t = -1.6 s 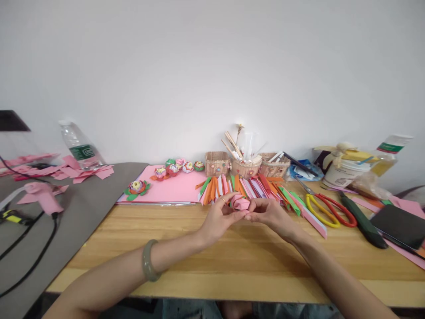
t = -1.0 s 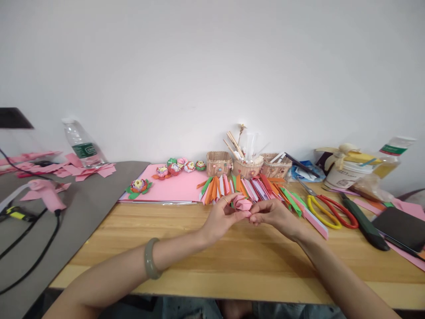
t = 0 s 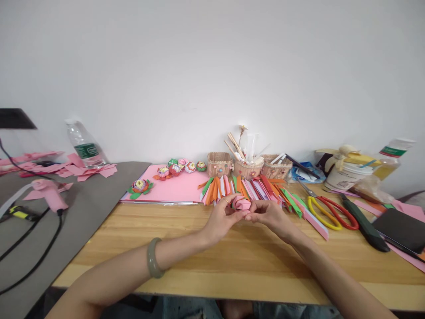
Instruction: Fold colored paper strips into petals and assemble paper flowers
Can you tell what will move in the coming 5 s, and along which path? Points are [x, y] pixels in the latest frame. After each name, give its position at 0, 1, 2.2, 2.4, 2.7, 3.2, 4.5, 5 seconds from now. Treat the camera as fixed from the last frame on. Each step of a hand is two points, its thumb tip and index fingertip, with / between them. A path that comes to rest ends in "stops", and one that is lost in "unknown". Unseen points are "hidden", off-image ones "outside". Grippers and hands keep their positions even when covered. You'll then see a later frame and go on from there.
left hand: [249, 212]/[243, 196] [244, 205]/[237, 193] [245, 207]/[237, 192] [245, 207]/[237, 192] [245, 208]/[237, 193] [245, 211]/[238, 193] [246, 210]/[239, 195] [244, 204]/[238, 192]
right hand: [243, 218]/[251, 219] [241, 209]/[240, 213] [246, 210]/[242, 216] [246, 209]/[241, 215] [245, 212]/[243, 217] [243, 215]/[246, 219] [243, 215]/[247, 217] [243, 208]/[244, 213]

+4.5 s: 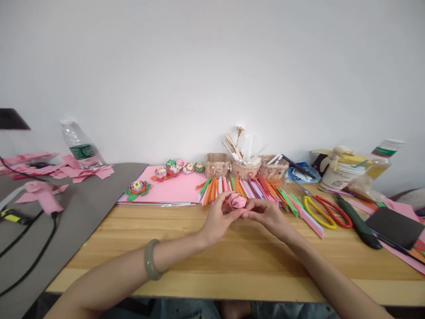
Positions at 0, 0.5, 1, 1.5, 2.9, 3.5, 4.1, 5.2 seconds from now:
left hand: [244, 210]/[237, 195] [242, 204]/[235, 192] [239, 200]/[231, 191] [234, 201]/[240, 195] [242, 207]/[238, 189] [241, 210]/[240, 191] stops
right hand: [241, 215]/[244, 217] [241, 208]/[242, 213] [248, 209]/[241, 205] [254, 199]/[248, 192] [247, 203]/[248, 208] [242, 207]/[244, 212] [246, 209]/[242, 211] [244, 211]/[244, 212]

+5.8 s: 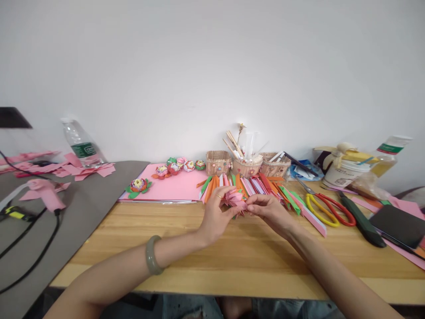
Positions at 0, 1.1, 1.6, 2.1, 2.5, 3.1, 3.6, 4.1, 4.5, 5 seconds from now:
left hand: [243, 206]/[237, 189] [245, 209]/[242, 191] [243, 205]/[242, 191] [241, 204]/[240, 190] [243, 206]/[240, 190] [237, 199]/[230, 187] [238, 199]/[229, 186] [241, 206]/[233, 187] stops
right hand: [246, 208]/[245, 208] [244, 209]/[246, 213] [244, 210]/[248, 213] [244, 209]/[244, 212] [240, 211]/[244, 211] [246, 204]/[239, 200] [250, 205]/[239, 201] [248, 200]/[246, 201] [249, 202]/[248, 206] [245, 203]/[245, 206]

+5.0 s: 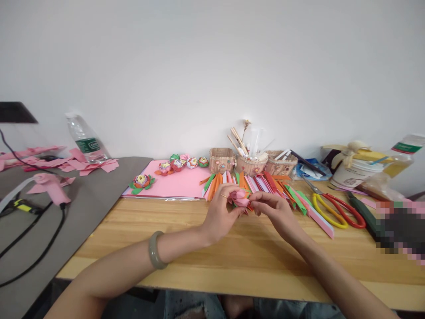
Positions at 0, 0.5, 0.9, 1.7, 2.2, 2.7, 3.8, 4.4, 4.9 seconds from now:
left hand: [245, 206]/[242, 190] [249, 205]/[240, 181] [247, 203]/[242, 181] [247, 205]/[243, 183] [247, 205]/[242, 182] [246, 203]/[240, 183] [249, 207]/[243, 187] [246, 201]/[240, 183] [246, 201]/[240, 184]

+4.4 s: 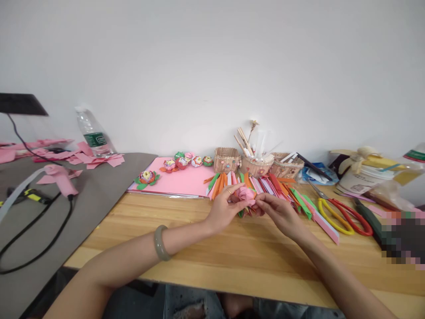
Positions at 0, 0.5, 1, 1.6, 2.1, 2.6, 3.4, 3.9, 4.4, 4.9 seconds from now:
right hand: [255, 202]/[253, 209] [254, 206]/[252, 209] [255, 206]/[252, 210] [254, 206]/[252, 211] [256, 207]/[254, 212] [256, 213]/[257, 216] [249, 212]/[254, 214] [248, 209]/[252, 213] [247, 206]/[249, 203] [249, 205]/[251, 209]

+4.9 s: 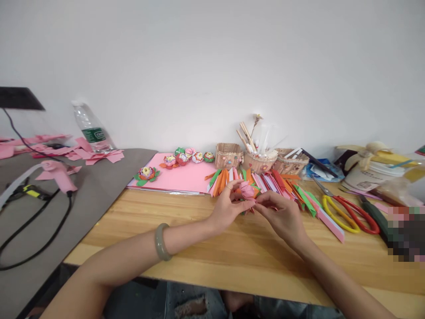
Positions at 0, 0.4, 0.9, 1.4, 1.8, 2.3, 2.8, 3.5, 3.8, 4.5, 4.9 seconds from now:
left hand: [254, 202]/[244, 182] [250, 195]/[239, 182] [247, 190]/[240, 182] [248, 191]/[244, 181] [250, 192]/[248, 178] [251, 194]/[247, 179] [255, 199]/[251, 182] [255, 200]/[249, 180] [255, 201]/[250, 182] [257, 202]/[249, 184] [255, 198]/[250, 184]
right hand: [252, 202]/[254, 207] [257, 201]/[251, 199] [259, 205]/[249, 198] [262, 197]/[258, 194] [261, 197]/[258, 198] [257, 200]/[255, 205] [259, 201]/[255, 205] [257, 201]/[258, 210] [256, 201]/[259, 210] [256, 201]/[258, 209] [259, 198]/[255, 204]

